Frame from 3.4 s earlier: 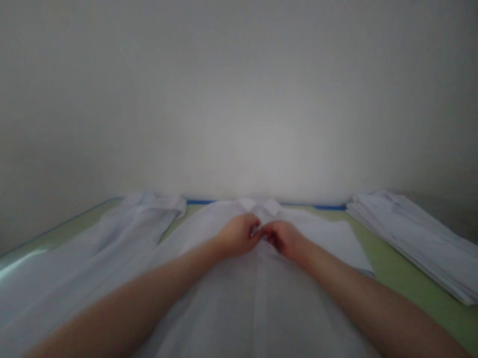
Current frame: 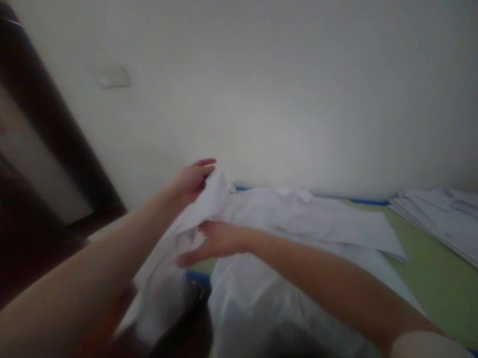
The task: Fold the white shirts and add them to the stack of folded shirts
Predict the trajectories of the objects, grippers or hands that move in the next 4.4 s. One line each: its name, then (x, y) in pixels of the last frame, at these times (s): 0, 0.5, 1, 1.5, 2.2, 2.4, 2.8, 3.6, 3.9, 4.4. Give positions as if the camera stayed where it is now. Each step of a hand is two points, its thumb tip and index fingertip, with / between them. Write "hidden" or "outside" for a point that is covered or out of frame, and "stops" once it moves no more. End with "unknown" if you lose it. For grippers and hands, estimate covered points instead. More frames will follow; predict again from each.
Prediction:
white long-sleeved shirt: (280, 268) (290, 266) (295, 244) (297, 237) stops
right hand: (178, 261)/(181, 239) (291, 174)/(289, 183) (324, 201)/(328, 218) (325, 201)/(327, 203) (327, 201)/(332, 191) (325, 205)/(334, 193) (325, 205)/(329, 198) (329, 201)/(332, 202) (334, 199)/(336, 199) (329, 201)/(329, 201)

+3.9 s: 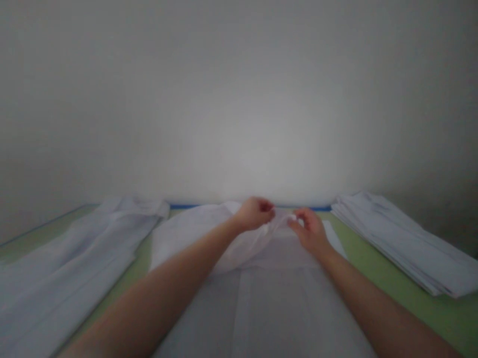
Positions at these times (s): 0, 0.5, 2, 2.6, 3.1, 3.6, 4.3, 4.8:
left hand: (275, 214)/(275, 214) (281, 215)/(278, 210) (281, 224)/(283, 225) (275, 233)/(275, 236) (278, 226)/(281, 231) (274, 234)/(275, 240) (280, 238)/(276, 245) (274, 253)/(271, 255)
right hand: (290, 221)/(293, 220) (286, 225)/(285, 224) (289, 222)/(287, 222) (283, 229)/(283, 216) (284, 230)/(288, 234) (284, 237)/(288, 242) (286, 239)/(287, 239) (278, 256)/(281, 255)

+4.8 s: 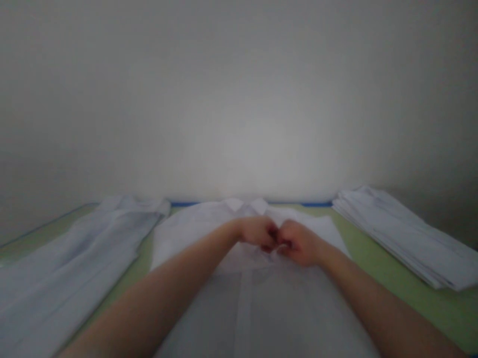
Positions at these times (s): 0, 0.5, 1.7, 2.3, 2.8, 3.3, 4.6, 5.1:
white long-sleeved shirt: (248, 283) (247, 284) (247, 284) (248, 284) (249, 284) (246, 299) (236, 309) (242, 306)
left hand: (275, 249)/(272, 251) (279, 227)/(275, 234) (283, 236)/(284, 235) (272, 262)/(260, 237) (261, 276)/(262, 239) (203, 287)/(210, 247) unknown
right hand: (278, 252)/(282, 250) (285, 231)/(286, 232) (287, 234)/(288, 235) (294, 254)/(296, 235) (299, 255)/(297, 234) (295, 226)/(300, 227) (223, 262)/(227, 253) (307, 197)/(303, 190)

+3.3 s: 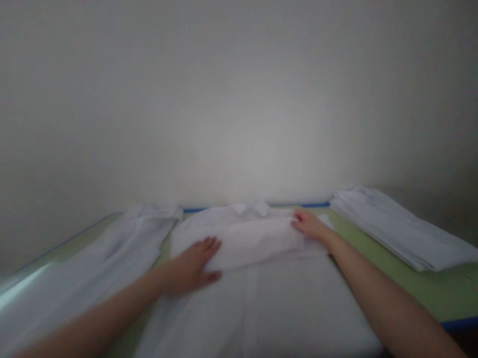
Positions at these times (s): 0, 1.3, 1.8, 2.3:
white long-sleeved shirt: (252, 285) (245, 294) (250, 292) (252, 280)
right hand: (293, 223)/(297, 224) (232, 255)/(235, 248) (301, 197)/(298, 191) (385, 209)/(385, 200)

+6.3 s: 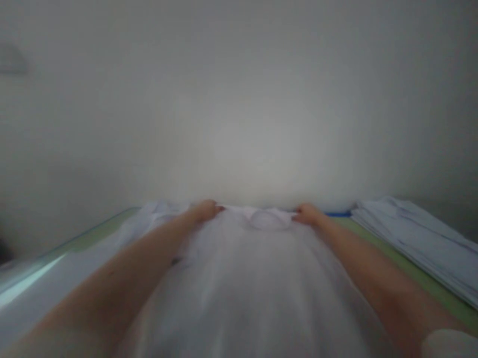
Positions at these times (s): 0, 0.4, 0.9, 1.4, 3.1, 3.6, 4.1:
white long-sleeved shirt: (261, 288) (258, 280) (256, 276) (267, 274) (280, 278) (290, 285) (295, 292)
right hand: (293, 218)/(299, 218) (289, 208)/(294, 216) (291, 213)/(296, 217) (281, 213)/(283, 213) (285, 210)/(282, 205) (353, 262)/(349, 245) (473, 342)/(454, 322)

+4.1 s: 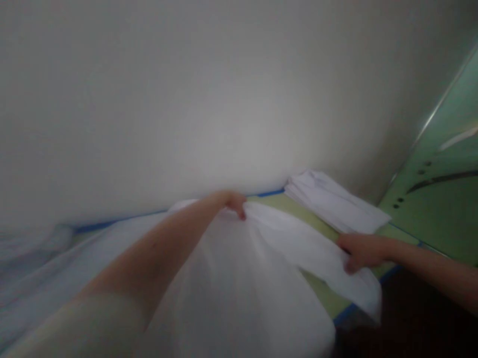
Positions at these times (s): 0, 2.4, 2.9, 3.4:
white long-sleeved shirt: (235, 288) (235, 292) (239, 318) outside
left hand: (242, 220)/(244, 213) (59, 227)/(76, 265) outside outside
right hand: (352, 270)/(344, 259) outside outside outside/(352, 355)

